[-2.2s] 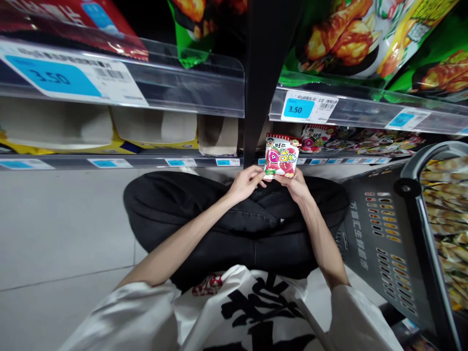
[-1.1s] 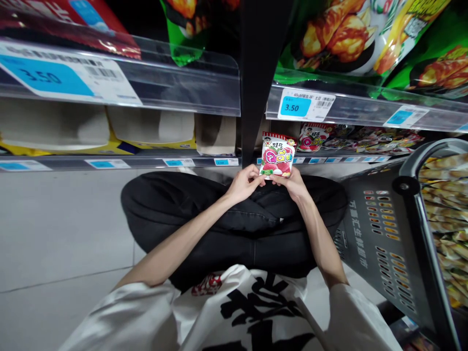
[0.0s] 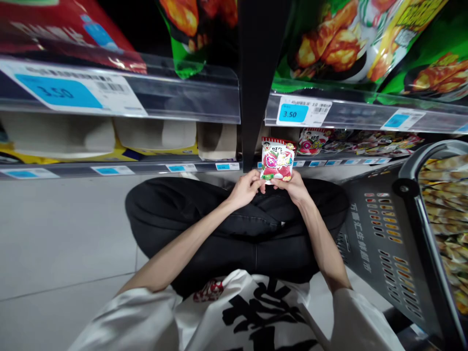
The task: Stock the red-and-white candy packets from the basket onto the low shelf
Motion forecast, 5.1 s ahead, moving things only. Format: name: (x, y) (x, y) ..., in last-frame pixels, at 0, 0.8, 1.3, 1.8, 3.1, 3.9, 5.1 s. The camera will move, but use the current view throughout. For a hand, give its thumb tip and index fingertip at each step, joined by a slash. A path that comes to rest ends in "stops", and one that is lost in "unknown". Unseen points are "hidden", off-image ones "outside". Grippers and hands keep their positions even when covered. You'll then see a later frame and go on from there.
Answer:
red-and-white candy packet: (277, 161) (279, 164) (278, 163) (280, 162) (268, 173) (277, 178) (277, 177)
left hand: (264, 181)/(261, 183) (270, 180)/(269, 181) (267, 176)/(263, 183) (266, 175)/(259, 187) (264, 183)/(268, 170) (277, 196)/(272, 182) (272, 196)/(269, 183)
right hand: (270, 182)/(276, 176) (272, 181)/(278, 176) (270, 181)/(274, 175) (274, 181)/(278, 172) (266, 187)/(266, 180) (290, 165)/(285, 169) (289, 165)/(284, 167)

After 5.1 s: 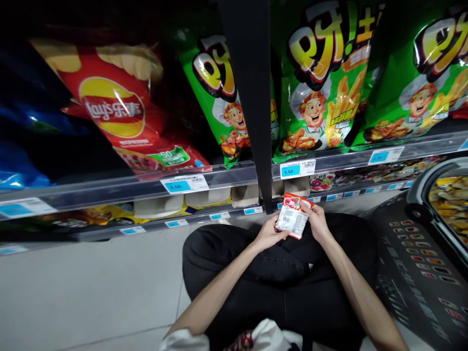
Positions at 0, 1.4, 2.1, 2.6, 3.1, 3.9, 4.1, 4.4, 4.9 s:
red-and-white candy packet: (293, 215) (294, 214) (294, 213) (301, 225) (297, 216) (298, 220) stops
left hand: (291, 234)/(288, 221) (294, 231)/(288, 220) (292, 231)/(284, 208) (287, 239)/(290, 211) (294, 233)/(293, 246) (296, 240)/(296, 254) stops
right hand: (301, 203)/(298, 205) (302, 201)/(300, 204) (313, 196)/(302, 199) (305, 208)/(301, 198) (308, 199)/(306, 204) stops

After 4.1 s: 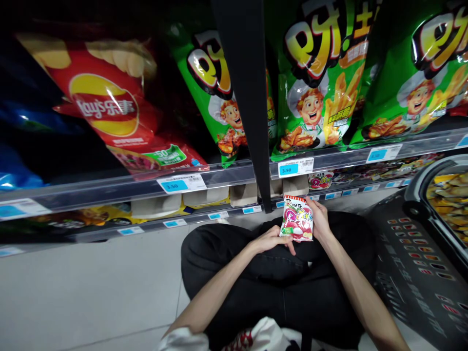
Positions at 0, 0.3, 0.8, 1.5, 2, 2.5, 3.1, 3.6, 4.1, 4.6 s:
red-and-white candy packet: (297, 218) (297, 218) (297, 218) (301, 213) (300, 212) (301, 213) (298, 213) (301, 214) (301, 214) (294, 207)

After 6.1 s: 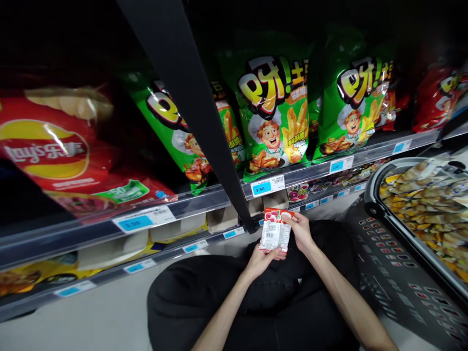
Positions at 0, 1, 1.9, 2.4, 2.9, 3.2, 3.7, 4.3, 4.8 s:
left hand: (282, 247)/(284, 247) (283, 249)/(285, 253) (281, 249)/(279, 255) (280, 249)/(278, 251) (280, 248)/(280, 261) (279, 246)/(282, 263) (277, 246)/(281, 265) (277, 243)/(274, 235) (274, 241)/(268, 223)

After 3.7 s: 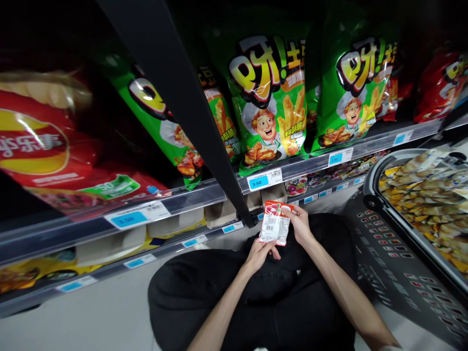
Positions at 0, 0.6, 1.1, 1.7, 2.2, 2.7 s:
red-and-white candy packet: (276, 223) (278, 221) (274, 222) (263, 220) (262, 216) (297, 207)
left hand: (276, 240)/(280, 257) (275, 237)/(273, 228) (273, 235)/(267, 218) (249, 222)/(259, 218) (248, 226)/(263, 217) (278, 216)/(294, 207)
right hand: (283, 208)/(283, 208) (282, 207)/(285, 210) (280, 211)/(281, 208) (274, 212)/(278, 211) (269, 219)/(271, 213) (295, 207)/(290, 201)

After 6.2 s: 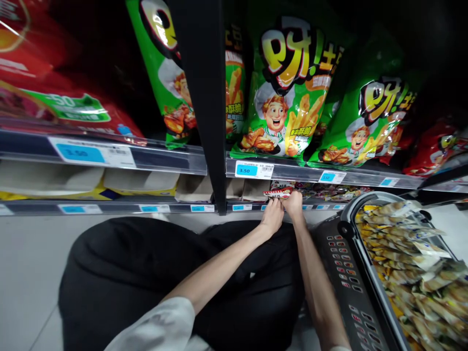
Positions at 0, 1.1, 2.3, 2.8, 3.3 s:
red-and-white candy packet: (277, 195) (282, 196) (293, 194) (291, 202) (291, 202)
left hand: (280, 215)/(281, 207) (279, 208)/(280, 207) (275, 198)/(276, 194) (248, 230)/(251, 227) unknown
right hand: (281, 196)/(283, 194) (283, 200)/(288, 196) (285, 194)/(289, 188) (283, 198)/(288, 188) (292, 205)/(298, 195)

